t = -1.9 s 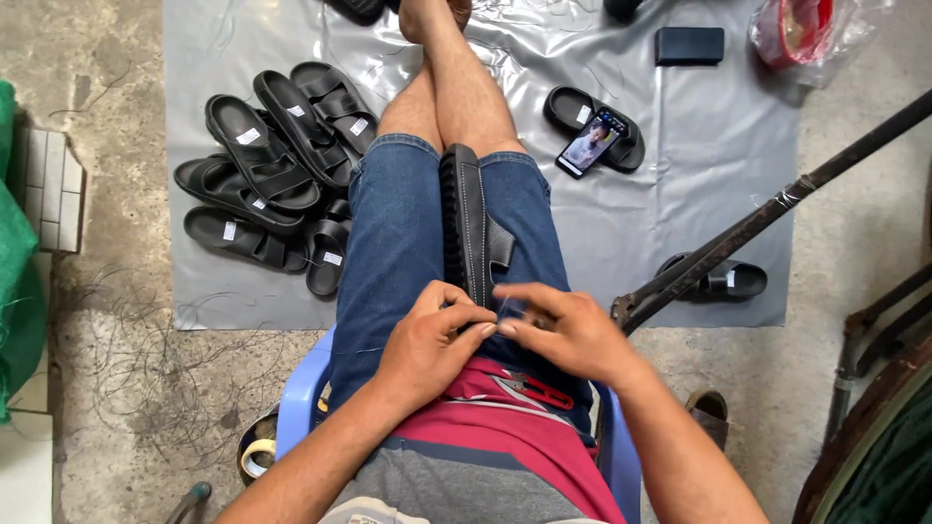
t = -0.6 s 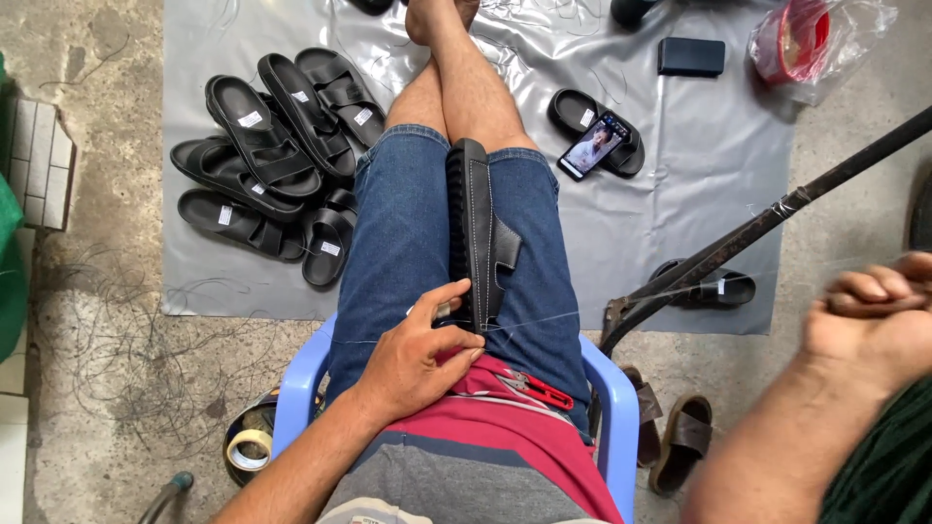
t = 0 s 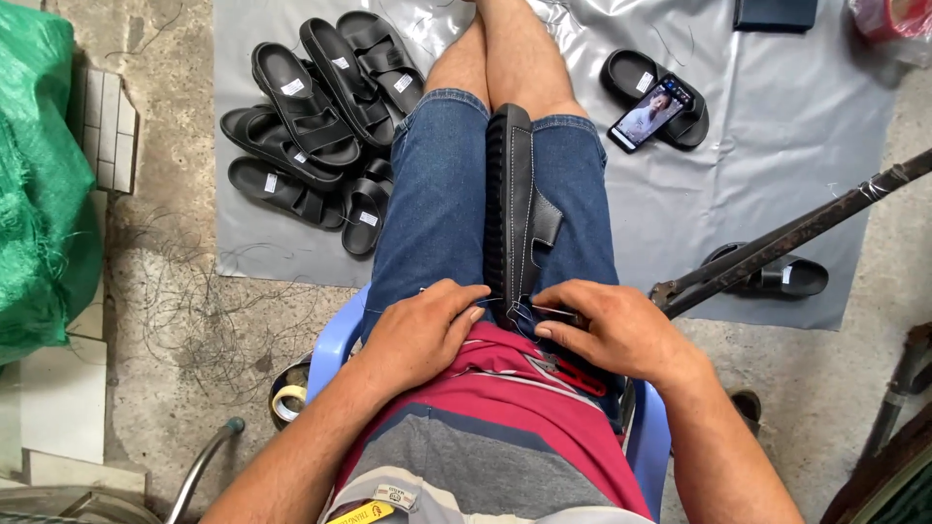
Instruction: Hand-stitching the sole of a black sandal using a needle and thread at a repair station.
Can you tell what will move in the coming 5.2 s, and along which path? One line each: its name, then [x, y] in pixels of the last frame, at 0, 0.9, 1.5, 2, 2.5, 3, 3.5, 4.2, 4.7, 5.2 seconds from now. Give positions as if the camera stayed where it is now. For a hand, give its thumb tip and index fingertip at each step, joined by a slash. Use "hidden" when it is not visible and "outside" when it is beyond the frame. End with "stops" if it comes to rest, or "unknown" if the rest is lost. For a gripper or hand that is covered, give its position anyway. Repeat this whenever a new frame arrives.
stitching awl needle: [556, 311] [543, 288] [541, 297] [561, 288] [581, 279] [601, 270] [509, 287] [513, 299] stops
thin white thread: [521, 304] [519, 300] [504, 303] [497, 308] [428, 290] [536, 283] [395, 292] [395, 292] [395, 292] [439, 305]
left hand: [477, 308]/[486, 290] [458, 359]/[482, 373] [473, 307]/[489, 277] [455, 313]/[473, 294] [344, 279]/[333, 247] [517, 327]/[498, 234] [497, 330]/[492, 250] [496, 326]/[492, 252] [504, 324]/[498, 250] [508, 326]/[507, 253]
right hand: [541, 327]/[538, 307] [522, 278]/[518, 274] [519, 291]/[517, 285] unknown

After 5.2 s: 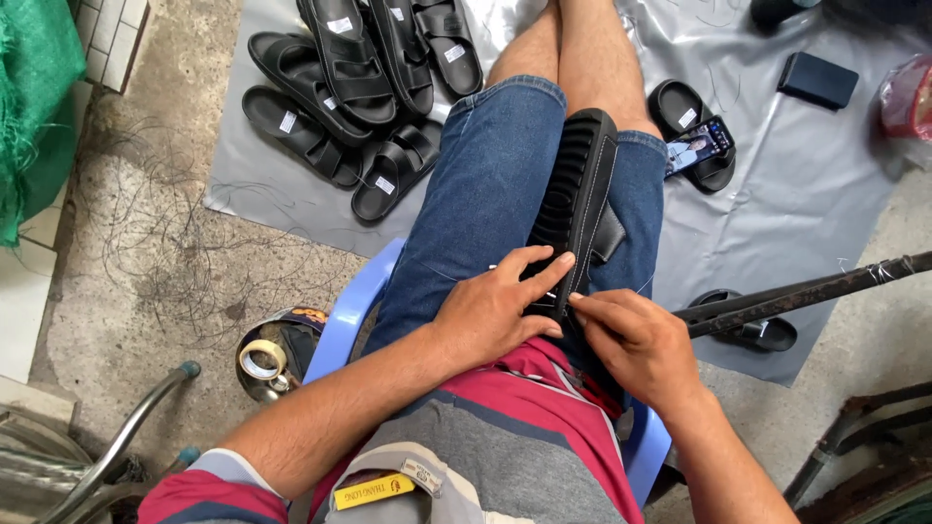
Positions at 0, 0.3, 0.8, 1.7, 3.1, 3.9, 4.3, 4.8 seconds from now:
stitching awl needle: [565, 298] [567, 296] [572, 299] [630, 318] [598, 298] [602, 287] [598, 290] [596, 292]
thin white thread: [494, 293] [525, 308] [554, 293] [605, 303] [553, 296] [576, 294] [550, 291] [467, 275]
left hand: [556, 328]/[572, 254] [496, 324]/[491, 319] [541, 310]/[561, 280] [583, 305]/[587, 300] [516, 302]/[525, 290] [496, 317]/[521, 345] [535, 303]/[551, 269] [434, 217]/[427, 204]
right hand: [581, 314]/[571, 302] [583, 315]/[571, 300] [587, 312]/[575, 296] [607, 330]/[606, 294] [584, 290]/[585, 283] [576, 280]/[575, 273] [574, 283]/[573, 274] [623, 314]/[600, 292]

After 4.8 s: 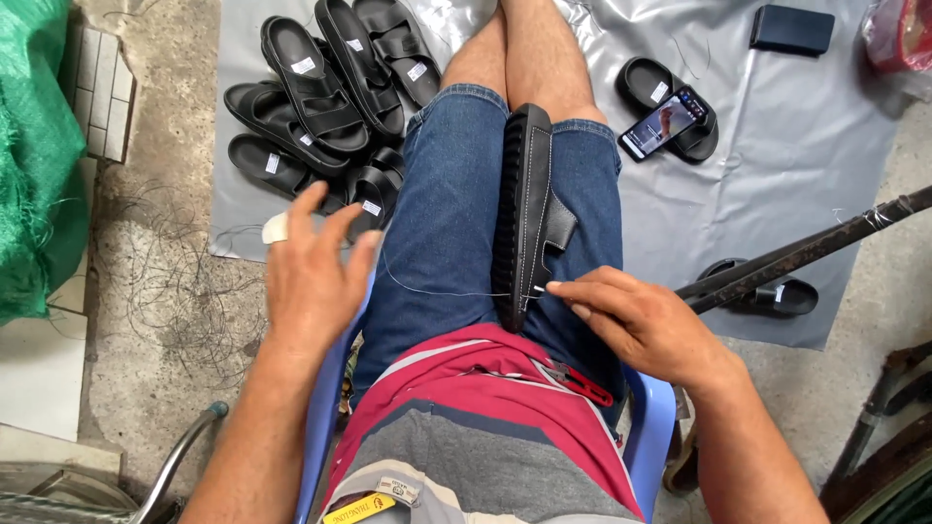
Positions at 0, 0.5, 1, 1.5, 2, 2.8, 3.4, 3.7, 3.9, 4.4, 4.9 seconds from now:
stitching awl needle: [546, 290] [533, 291] [532, 292] [537, 289] [551, 292] [544, 299] [518, 294] [522, 294] [584, 277] [580, 303] [555, 334]
thin white thread: [430, 291] [400, 274] [400, 274] [400, 274] [400, 274] [503, 305] [499, 289] [513, 299] [550, 295] [554, 303] [528, 313]
left hand: [385, 241]/[378, 230] [518, 317]/[519, 236] [516, 318]/[522, 242] [529, 321]/[528, 241] [543, 324]/[544, 244] [458, 334]/[459, 330] [485, 301]/[485, 270] [477, 311]/[523, 270] [480, 311]/[521, 269] [535, 313]/[541, 298] [511, 319]/[519, 313]
right hand: [574, 307]/[551, 288] [571, 301]/[534, 288] [574, 310]/[533, 290] [566, 310]/[540, 288] [558, 302]/[549, 292] [560, 319]/[555, 290] [538, 311]/[523, 290] [551, 320]/[524, 293] [619, 317]/[573, 275] [589, 335]/[573, 289] [532, 325]/[533, 332]

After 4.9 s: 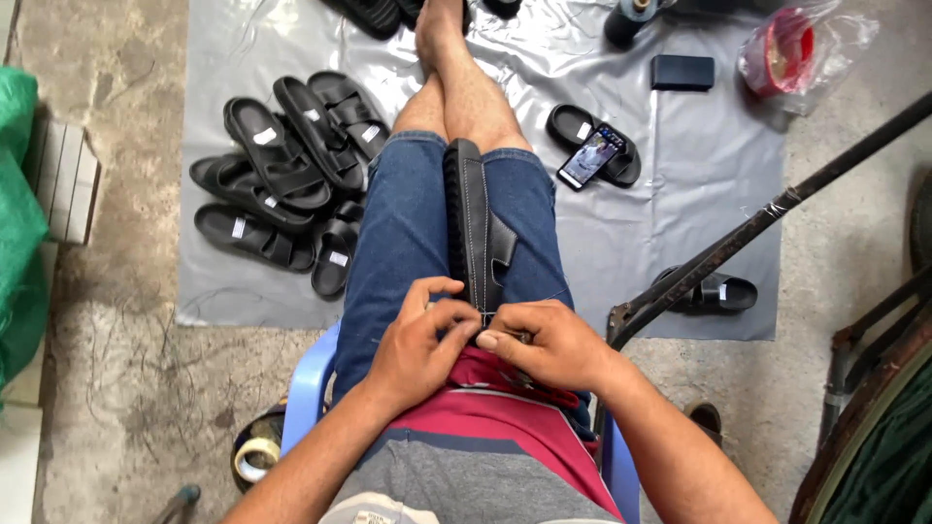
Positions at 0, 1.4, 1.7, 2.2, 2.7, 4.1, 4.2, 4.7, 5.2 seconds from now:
stitching awl needle: [510, 333] [499, 310] [497, 311] [502, 330] [474, 306] [486, 313] [488, 312] [469, 328] [475, 319]
thin white thread: [485, 320] [472, 314] [458, 316] [436, 319] hidden [349, 315] [349, 315] hidden hidden
left hand: [471, 328]/[477, 321] [414, 366]/[428, 376] [454, 349]/[447, 286] [375, 303]/[391, 308] [460, 335]/[454, 264] [479, 337]/[466, 265] [482, 336]/[468, 263] [465, 350]/[457, 281] [466, 349]/[458, 281]
right hand: [488, 327]/[491, 335] [479, 300]/[478, 294] [474, 299]/[474, 295] [494, 334]/[483, 309] [509, 316]/[475, 304] [509, 321]/[491, 310] [503, 318]/[490, 307] [490, 338]/[473, 326] [489, 330]/[474, 318]

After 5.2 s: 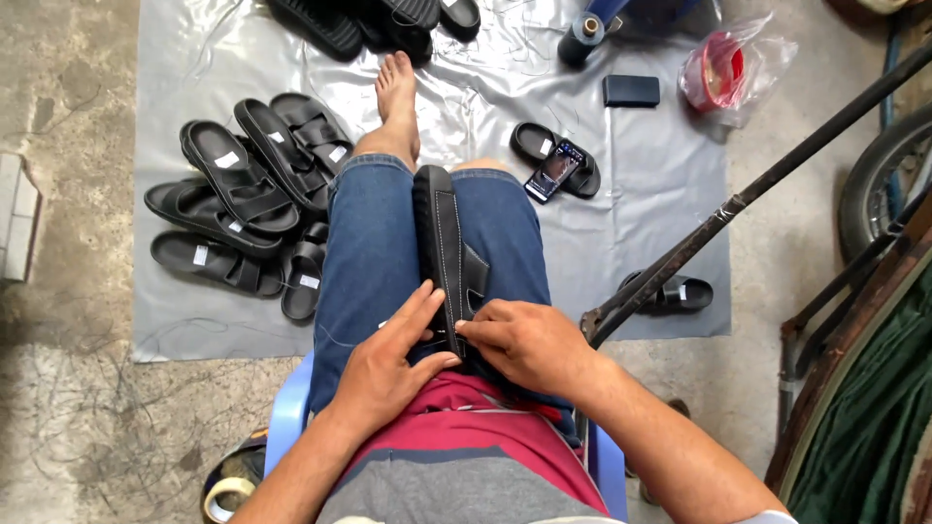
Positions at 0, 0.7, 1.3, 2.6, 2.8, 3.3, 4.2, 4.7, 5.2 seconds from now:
stitching awl needle: [459, 333] [469, 328] [504, 303] [703, 267] [511, 315] [488, 318] [470, 321] stops
thin white thread: hidden hidden [495, 325] [517, 313] [481, 339] [471, 326] [384, 343] [344, 335] [344, 335]
left hand: [452, 364]/[439, 296] [445, 342]/[451, 335] [438, 339]/[467, 308] [450, 361]/[457, 352] [431, 348]/[443, 314] [418, 400]/[439, 413] [327, 304]/[324, 293] [453, 347]/[446, 283] [456, 345]/[447, 283]
right hand: [473, 343]/[457, 332] [484, 339]/[470, 328] [547, 325]/[506, 302] [716, 226]/[716, 222] [526, 320]/[513, 301] [473, 317]/[467, 309] [499, 333]/[475, 320] [503, 328]/[473, 320] [508, 334]/[473, 322]

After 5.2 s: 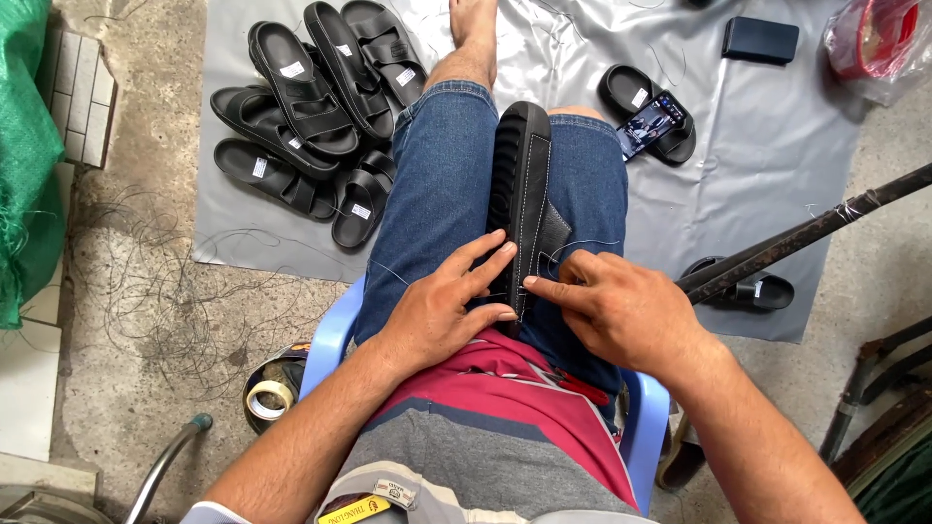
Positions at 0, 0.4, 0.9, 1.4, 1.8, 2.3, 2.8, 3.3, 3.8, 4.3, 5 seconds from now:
stitching awl needle: [527, 288] [524, 288] [518, 284] [521, 284] [515, 284] [514, 284] [588, 270] [563, 305] [539, 301] [772, 278] [546, 273]
thin white thread: [393, 274] [393, 274] [393, 274] [490, 303] [498, 284] [495, 281] [551, 281] [541, 300] [511, 299] [547, 297] [524, 273]
left hand: [512, 311]/[514, 241] [515, 308]/[512, 242] [513, 312]/[511, 244] [466, 332]/[475, 331] [484, 299]/[485, 262] [481, 295]/[498, 223] [486, 299]/[524, 254] [526, 296]/[533, 291] [510, 323]/[518, 316] [491, 313]/[502, 277] [450, 346]/[478, 366]
right hand: [570, 309]/[533, 288] [556, 305]/[529, 287] [537, 299]/[527, 282] [542, 303]/[529, 285] [543, 306]/[524, 288] [540, 304]/[521, 286] [620, 308]/[577, 261] [558, 318]/[547, 257] [534, 320]/[540, 314] [783, 273]/[779, 249] [531, 272]/[526, 264]

